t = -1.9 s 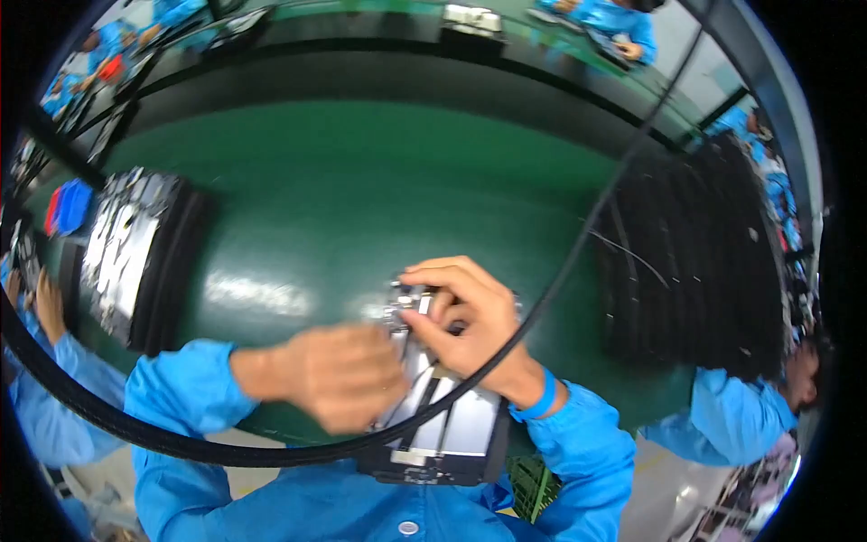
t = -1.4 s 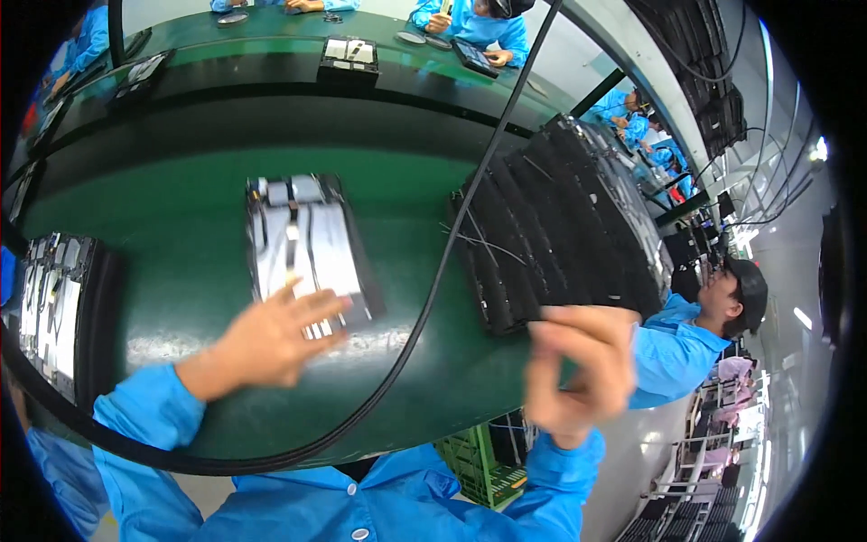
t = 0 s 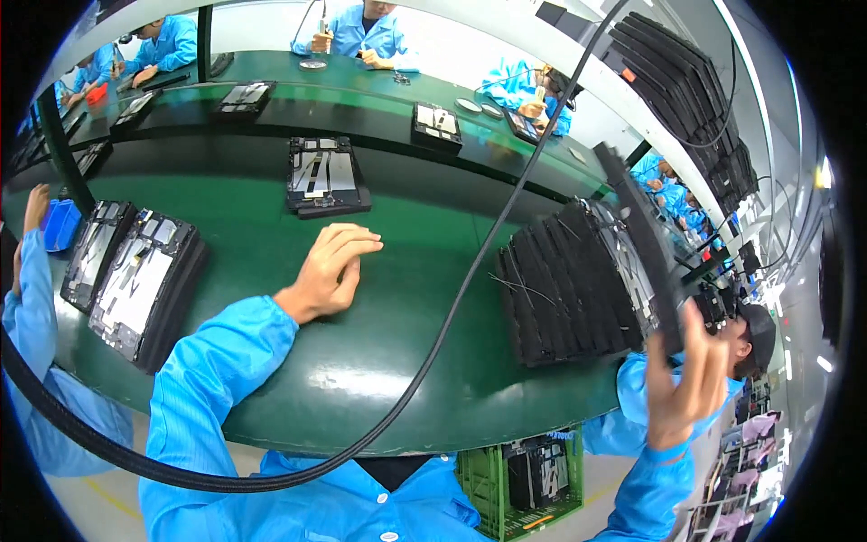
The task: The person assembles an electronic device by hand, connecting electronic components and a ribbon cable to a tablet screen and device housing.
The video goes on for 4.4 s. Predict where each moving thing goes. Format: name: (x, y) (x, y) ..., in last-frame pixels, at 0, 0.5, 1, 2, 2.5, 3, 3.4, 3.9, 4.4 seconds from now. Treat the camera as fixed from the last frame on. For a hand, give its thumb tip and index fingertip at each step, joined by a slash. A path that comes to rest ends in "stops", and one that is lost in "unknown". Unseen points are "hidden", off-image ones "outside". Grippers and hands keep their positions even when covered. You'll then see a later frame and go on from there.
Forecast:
open tablet assembly on black foam pad: (642, 244) (402, 390) (394, 398) (393, 395) (395, 398) (393, 390) (396, 387) (396, 393) (400, 394)
left hand: (352, 262)/(375, 246) (363, 326)/(374, 291) (342, 359)/(371, 310) (347, 373)/(399, 325) (349, 369)/(391, 312) (339, 376)/(374, 351) (355, 396)/(364, 382) (368, 393)/(399, 379) (402, 420)/(433, 389)
right hand: (670, 332)/(691, 301) (371, 461)/(382, 461) (387, 341)/(384, 321) (395, 343)/(403, 336) (405, 370)/(416, 359) (409, 377)/(418, 365) (413, 376)/(421, 366) (438, 360)/(444, 356) (443, 369)/(449, 366)

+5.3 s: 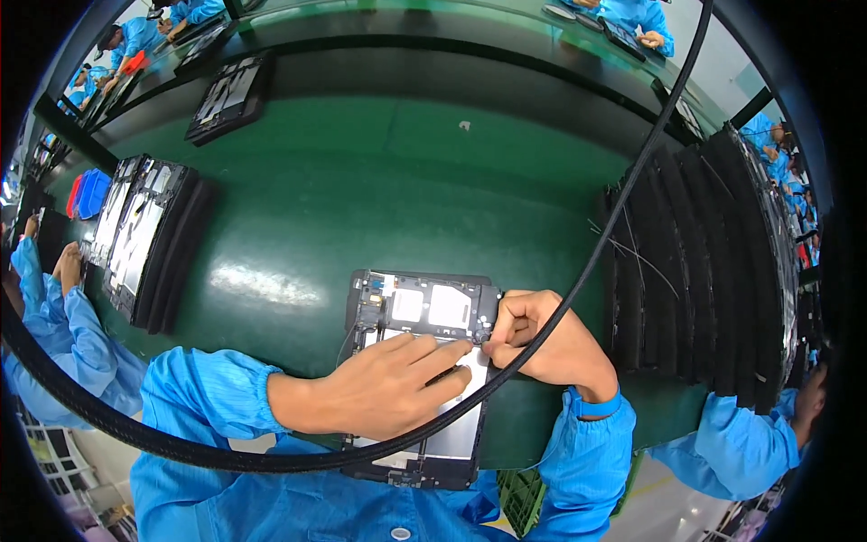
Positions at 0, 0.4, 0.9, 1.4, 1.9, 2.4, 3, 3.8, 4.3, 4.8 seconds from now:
open tablet assembly on black foam pad: (419, 377) (417, 378) (420, 376) (420, 376) (421, 374) (427, 372) (420, 372) (437, 372) (390, 375) (401, 373)
left hand: (428, 401)/(459, 375) (429, 404)/(448, 384) (436, 399)/(454, 377) (432, 399)/(455, 373) (435, 400)/(447, 377) (443, 402)/(454, 376) (367, 320)/(371, 299) (343, 373)/(343, 347) (353, 408)/(340, 416) (333, 410)/(315, 411)
right hand: (490, 354)/(493, 348) (484, 354)/(499, 349) (463, 326)/(471, 312) (463, 323)/(468, 306) (493, 356)/(475, 271) (492, 356)/(479, 276) (483, 332)/(484, 270) (488, 311)/(499, 252) (378, 414)/(367, 394) (381, 402)/(376, 392)

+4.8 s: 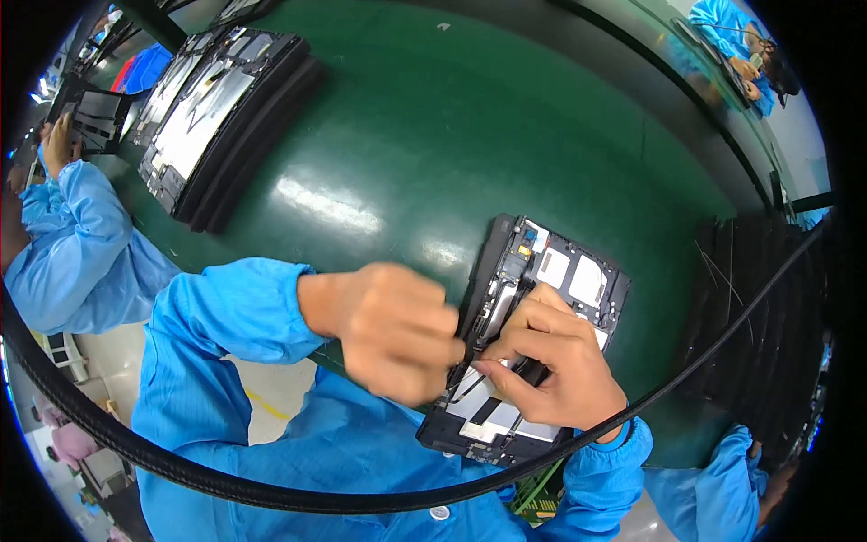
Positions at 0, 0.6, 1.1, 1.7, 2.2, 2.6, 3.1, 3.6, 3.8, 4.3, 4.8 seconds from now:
open tablet assembly on black foam pad: (526, 341) (543, 337) (547, 335) (541, 331) (540, 333) (540, 333) (539, 333) (542, 337) (537, 340) (532, 335) (529, 338)
left hand: (436, 368)/(415, 368) (422, 399)/(406, 394) (432, 375)/(421, 362) (436, 370)/(427, 358) (448, 360)/(430, 347) (446, 365)/(426, 350) (452, 348)/(432, 333) (462, 300)/(456, 289) (465, 302)/(455, 292) (469, 294)/(455, 286) (461, 297)/(449, 286)
right hand: (486, 368)/(488, 357) (478, 362)/(479, 347) (483, 349)/(485, 331) (491, 335)/(494, 321) (489, 328)/(491, 313) (490, 307)/(497, 295) (491, 301)/(494, 291) (513, 273)/(515, 262) (519, 272)/(523, 266) (522, 275)/(530, 271) (520, 279)/(529, 275)

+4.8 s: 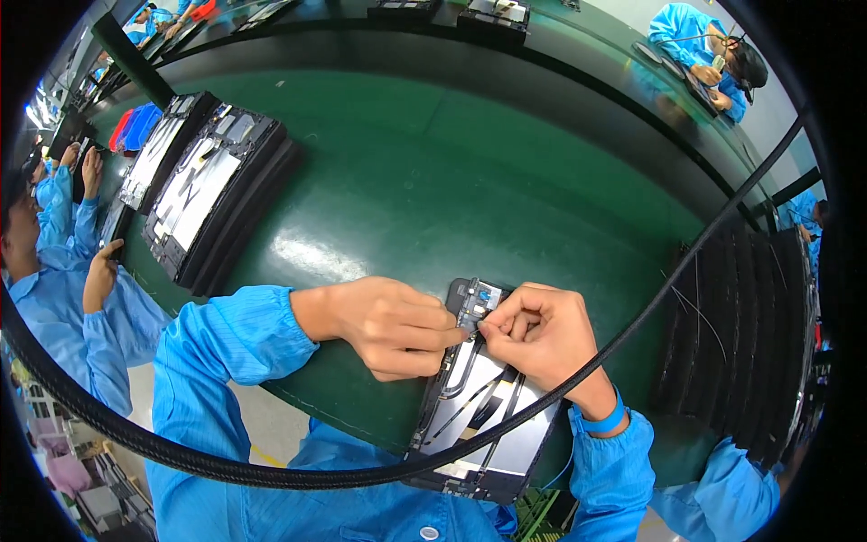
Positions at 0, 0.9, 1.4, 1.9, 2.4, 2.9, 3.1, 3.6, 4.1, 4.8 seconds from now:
open tablet assembly on black foam pad: (488, 388) (507, 399) (540, 246) (523, 103) (483, 95) stops
open tablet assembly on black foam pad: hidden (792, 332) (792, 332) (806, 330) (505, 369) (482, 374) (481, 378) (485, 390) stops
left hand: (430, 354)/(419, 345) (417, 459)/(460, 450) (470, 329)/(533, 312) (485, 179)/(521, 152) (462, 294)/(491, 249) (433, 310)/(472, 252) (425, 334)/(485, 260) (434, 342)/(505, 274) (435, 345)/(507, 275) (433, 350)/(514, 278)
right hand: (485, 334)/(493, 329) (559, 353)/(566, 325) (751, 434)/(788, 400) unknown

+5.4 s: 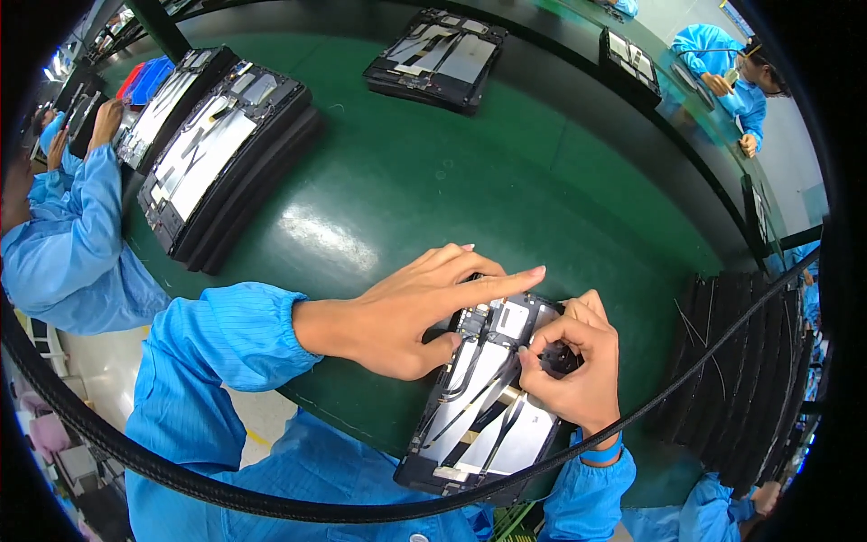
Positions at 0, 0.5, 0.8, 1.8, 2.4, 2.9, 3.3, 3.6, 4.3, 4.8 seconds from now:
open tablet assembly on black foam pad: (488, 393) (485, 392) (484, 391) (481, 385) (484, 378) (485, 379) (483, 377) (482, 376) (483, 379) (476, 381)
left hand: (440, 342)/(533, 275) (440, 341)/(491, 333) (441, 339)/(479, 337) (441, 371)/(459, 339) (442, 357)/(459, 343) (451, 379)/(481, 369) (466, 416)/(504, 403) (492, 416)/(506, 389) (494, 418)/(522, 388) (474, 433)/(488, 399)
right hand: (525, 361)/(539, 356) (519, 360)/(535, 356) (519, 364)/(535, 358) (516, 379)/(530, 368) (535, 368)/(542, 363) (543, 357)/(563, 361) (543, 358)/(566, 367) (547, 361)/(566, 367) (547, 364)/(564, 370) (538, 359)/(556, 367)

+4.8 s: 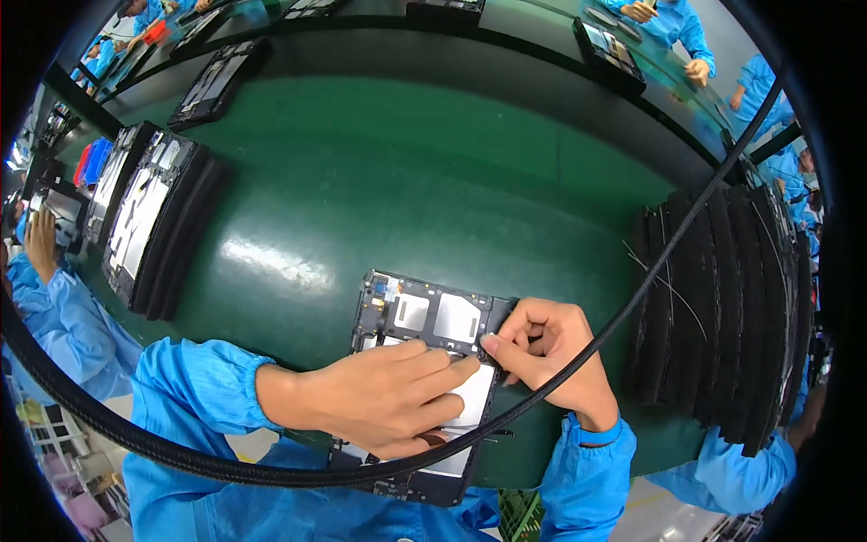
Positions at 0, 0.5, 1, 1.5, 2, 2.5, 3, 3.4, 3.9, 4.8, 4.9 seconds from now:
left hand: (428, 440)/(433, 402) (441, 432)/(436, 397) (440, 433)/(445, 392) (436, 425)/(443, 399) (436, 421)/(449, 377) (331, 443)/(331, 429) (331, 437)/(336, 427) (335, 437)/(329, 420) (334, 416)/(335, 390) (335, 422)/(335, 399) (337, 422)/(335, 399)
right hand: (482, 351)/(505, 356) (469, 335)/(477, 319) (491, 362)/(483, 305) (491, 366)/(485, 304) (498, 357)/(493, 295) (397, 430)/(392, 416) (403, 398)/(378, 381) (406, 382)/(379, 367) (407, 378)/(382, 362) (400, 369)/(385, 361) (401, 368)/(386, 359)

